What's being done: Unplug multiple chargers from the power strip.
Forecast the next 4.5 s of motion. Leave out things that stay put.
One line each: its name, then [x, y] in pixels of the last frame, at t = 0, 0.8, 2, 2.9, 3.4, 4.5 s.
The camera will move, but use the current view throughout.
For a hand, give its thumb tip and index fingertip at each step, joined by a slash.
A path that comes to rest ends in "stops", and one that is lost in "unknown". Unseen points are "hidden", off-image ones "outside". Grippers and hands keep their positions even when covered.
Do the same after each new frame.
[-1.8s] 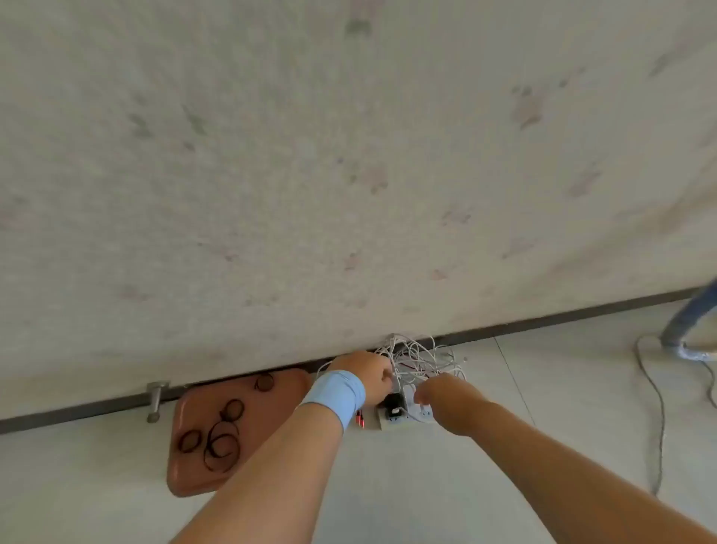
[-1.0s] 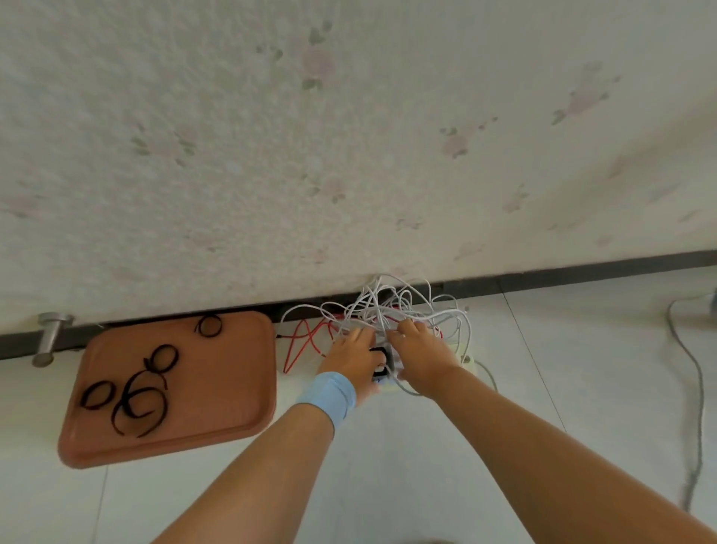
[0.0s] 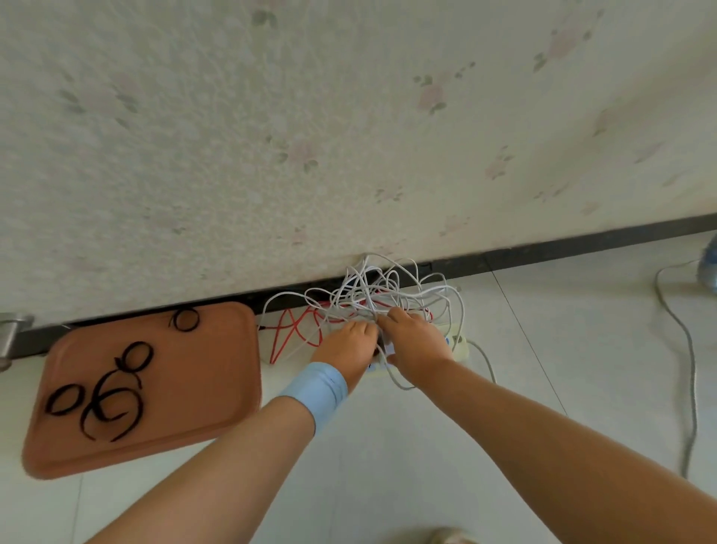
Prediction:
slim black charger with white cable: [374, 351] [285, 434] [316, 454] stops
black charger with red cable: hidden [357, 343] [373, 340] [367, 345] [322, 386] [281, 455]
left hand: [367, 346]/[373, 328] [294, 427]/[300, 396] [353, 336]/[362, 323] [365, 342]/[367, 323] [312, 378]/[323, 369] [370, 345]/[381, 316]
right hand: [388, 355]/[379, 317] [340, 372]/[336, 379] [386, 359]/[379, 313] [390, 354]/[380, 316] [333, 389]/[330, 365] [417, 341]/[403, 338]

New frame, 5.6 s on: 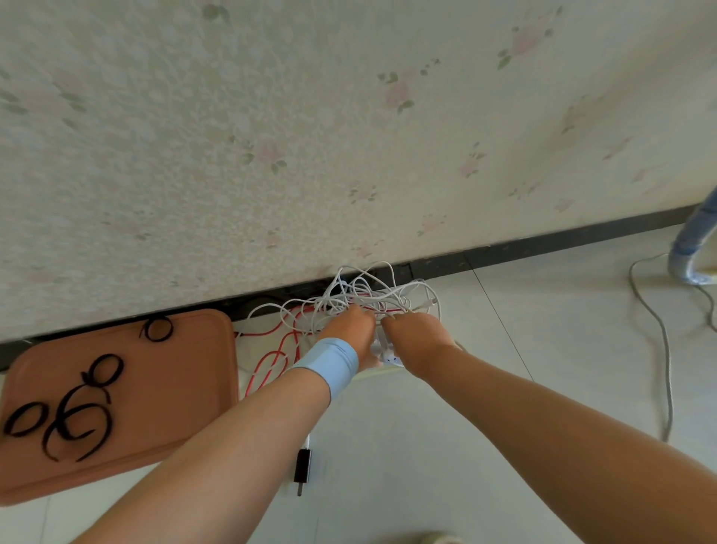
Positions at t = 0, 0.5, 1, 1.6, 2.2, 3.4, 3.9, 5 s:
large square white charger: [376, 340] [375, 338] [369, 313] [324, 378] [287, 432] hidden hidden [282, 452]
small white charger: [389, 339] [389, 339] [389, 339] [389, 339] [389, 339] [399, 335] [398, 337] [352, 324]
left hand: [375, 355]/[369, 321] [373, 351]/[372, 326] [380, 330]/[364, 319] [330, 376]/[318, 318] [284, 403]/[287, 388] [396, 345]/[388, 322] [405, 350]/[395, 333] [373, 329]/[351, 334]
right hand: [411, 340]/[394, 327] [414, 340]/[396, 321] [415, 340]/[394, 315] [344, 343]/[326, 333] [295, 415]/[290, 417] [420, 343]/[406, 316] [414, 347]/[404, 329] [370, 342]/[356, 322]

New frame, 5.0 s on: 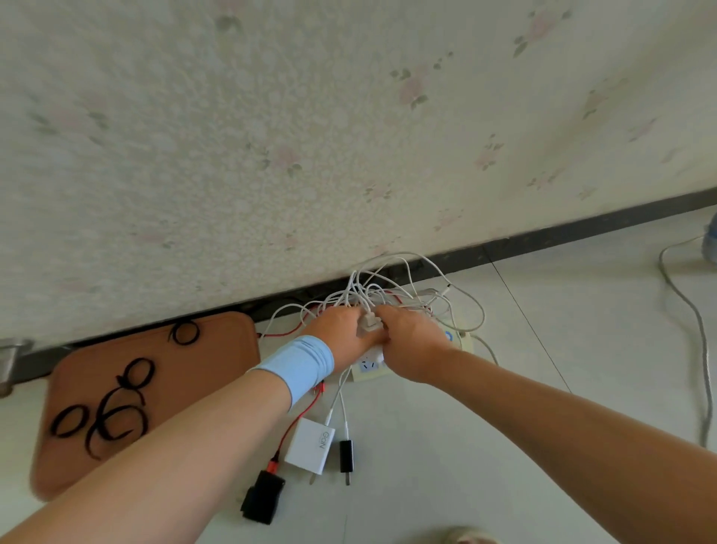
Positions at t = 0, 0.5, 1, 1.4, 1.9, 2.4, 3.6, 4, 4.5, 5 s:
small white charger: [371, 323] [330, 366] [316, 397] [311, 407] stops
rounded white charger with white cable: [430, 336] [430, 336] [430, 336] [425, 333] [420, 328] [419, 337] [324, 361] [232, 396] [134, 456] outside
left hand: [391, 327]/[370, 333] [319, 370]/[320, 363] [295, 390]/[309, 375] [369, 346]/[375, 334] [397, 342]/[408, 334] [395, 368]/[403, 339] [334, 373]/[337, 341] [244, 402]/[247, 386] [195, 432]/[190, 443] [82, 293]/[80, 329]
right hand: [389, 341]/[374, 320] [338, 391]/[335, 364] [314, 400]/[312, 384] [393, 326]/[382, 332] [421, 334]/[431, 312] [438, 339]/[433, 300] [325, 343]/[324, 355] [279, 377]/[269, 374] [253, 378]/[271, 367] [233, 281]/[270, 309]

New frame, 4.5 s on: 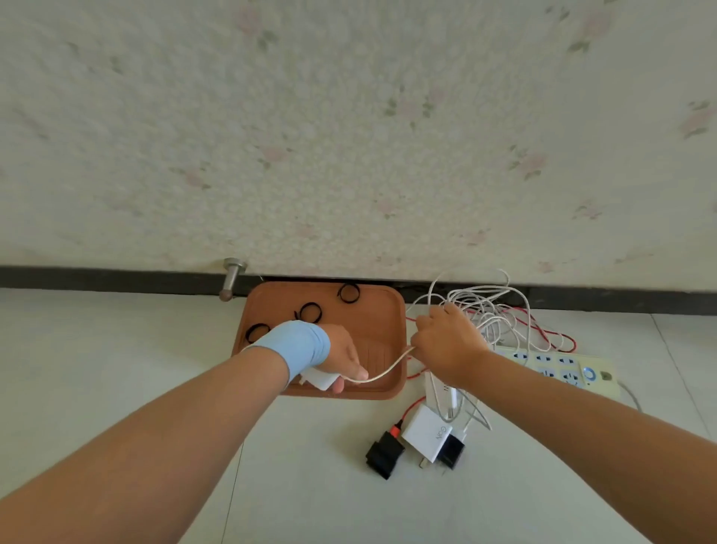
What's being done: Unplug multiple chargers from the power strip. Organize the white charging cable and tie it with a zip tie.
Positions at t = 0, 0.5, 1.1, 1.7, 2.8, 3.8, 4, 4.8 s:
rounded white charger with white cable: [320, 376] [353, 274] hidden hidden hidden hidden hidden hidden
left hand: [368, 374]/[356, 383] [432, 234]/[424, 260] unknown
right hand: [409, 348]/[419, 344] [474, 257]/[493, 289] unknown

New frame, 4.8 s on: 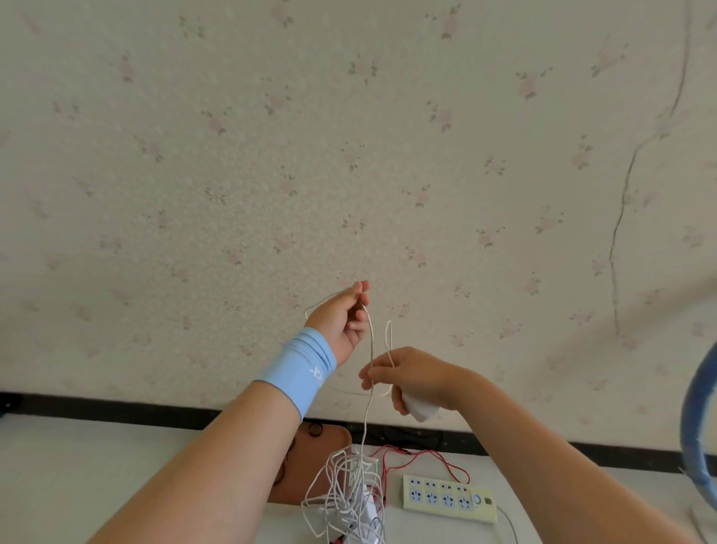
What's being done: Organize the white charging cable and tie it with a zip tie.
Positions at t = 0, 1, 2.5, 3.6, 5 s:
rounded white charger with white cable: [421, 405] [430, 407] [432, 360] [434, 393] [391, 425]
left hand: [361, 288]/[371, 289] [379, 311]/[389, 309] [408, 362]/[409, 370] [372, 347]/[368, 358] [356, 289]/[363, 305]
right hand: [372, 371]/[363, 378] [381, 381]/[373, 379] [423, 307]/[408, 310] [390, 351]/[379, 373] [332, 385]/[327, 389]

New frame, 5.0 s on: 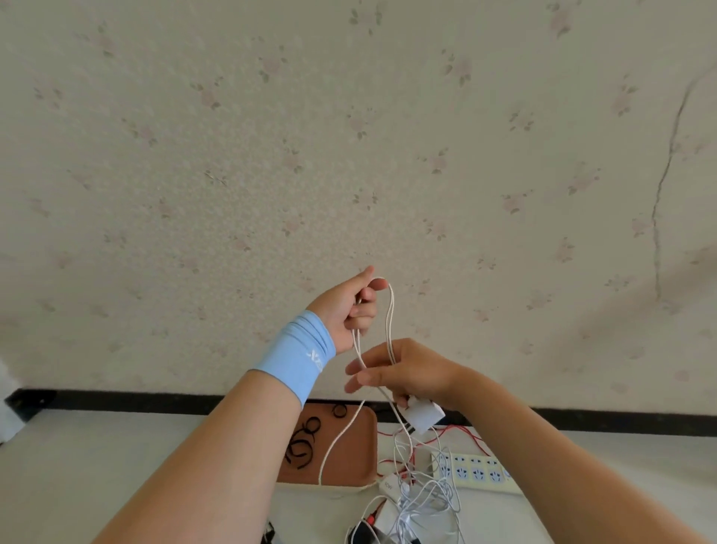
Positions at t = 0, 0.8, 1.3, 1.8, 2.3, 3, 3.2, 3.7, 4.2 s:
rounded white charger with white cable: [422, 413] [409, 395] [405, 401] [422, 396] [410, 379] [403, 392] [391, 385] [392, 380] [360, 363]
left hand: [374, 270]/[383, 286] [342, 346]/[350, 358] [311, 305]/[301, 332] [370, 334]/[375, 341] [352, 312]/[357, 319] [366, 290]/[364, 301] [363, 292]/[354, 298] [349, 268]/[359, 290] [338, 303]/[342, 316]
right hand: [356, 373]/[350, 377] [349, 353]/[350, 368] [341, 358]/[342, 387] [359, 347]/[380, 375] [378, 327]/[375, 341] [347, 366]/[348, 371] [342, 365]/[345, 381] [354, 335]/[360, 352] [350, 344]/[338, 349]

